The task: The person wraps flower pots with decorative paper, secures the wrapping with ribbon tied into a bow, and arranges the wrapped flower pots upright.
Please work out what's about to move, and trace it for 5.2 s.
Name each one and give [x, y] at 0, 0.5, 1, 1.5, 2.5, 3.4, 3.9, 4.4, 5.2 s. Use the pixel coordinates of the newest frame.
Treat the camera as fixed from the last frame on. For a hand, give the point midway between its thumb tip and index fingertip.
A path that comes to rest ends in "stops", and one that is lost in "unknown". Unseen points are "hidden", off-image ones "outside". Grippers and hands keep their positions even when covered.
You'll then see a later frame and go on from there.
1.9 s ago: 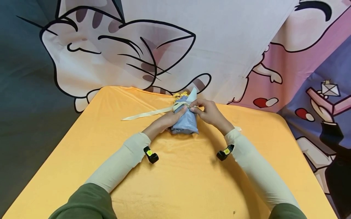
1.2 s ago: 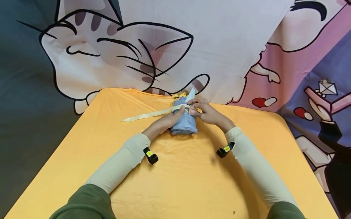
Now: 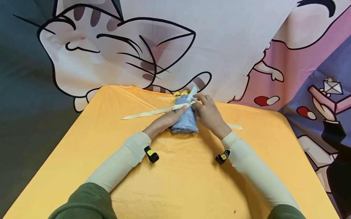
right hand: [193, 107] [195, 111] [199, 107] [212, 112] [226, 126] [196, 117] [192, 124] [193, 121] [196, 123]

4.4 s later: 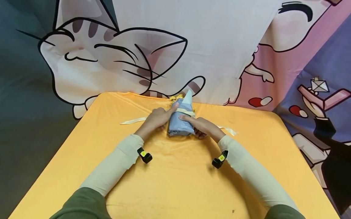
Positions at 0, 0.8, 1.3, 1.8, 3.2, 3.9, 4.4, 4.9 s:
pale yellow ribbon: [184, 111] [182, 112] [179, 114] [181, 114] [179, 114] [174, 114] [173, 114] [177, 109]
left hand: [173, 114] [172, 117] [165, 118] [163, 118] [162, 118] [159, 111] [167, 106] [174, 108]
right hand: [188, 123] [192, 125] [198, 122] [201, 123] [196, 118] [177, 116] stops

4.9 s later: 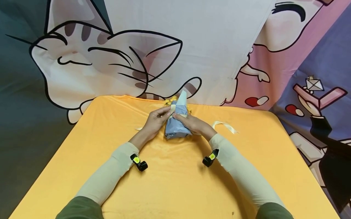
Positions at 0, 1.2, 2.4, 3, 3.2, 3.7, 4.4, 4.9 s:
right hand: [174, 116] [175, 114] [216, 125] [218, 120] [212, 109] [180, 92] [172, 106] [171, 110]

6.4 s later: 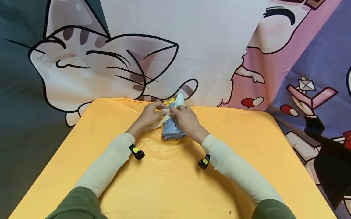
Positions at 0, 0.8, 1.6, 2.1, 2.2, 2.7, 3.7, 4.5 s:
left hand: [166, 110] [141, 105] [133, 105] [154, 114] [156, 117] [155, 120] [157, 122] [169, 135]

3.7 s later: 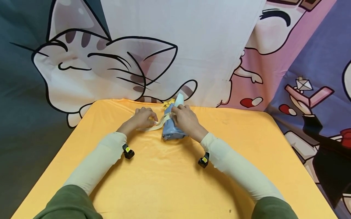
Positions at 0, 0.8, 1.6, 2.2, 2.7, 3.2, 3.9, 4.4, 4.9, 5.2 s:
pale yellow ribbon: [167, 116] [169, 119] [171, 117] [170, 117] [173, 119] [175, 118] [175, 117] stops
left hand: [157, 122] [169, 134] [210, 158] [202, 166] [173, 111] [174, 112] [172, 116] stops
right hand: [171, 115] [171, 115] [174, 115] [173, 116] [173, 116] [174, 116] [172, 112] [185, 127] [199, 134] [207, 125]

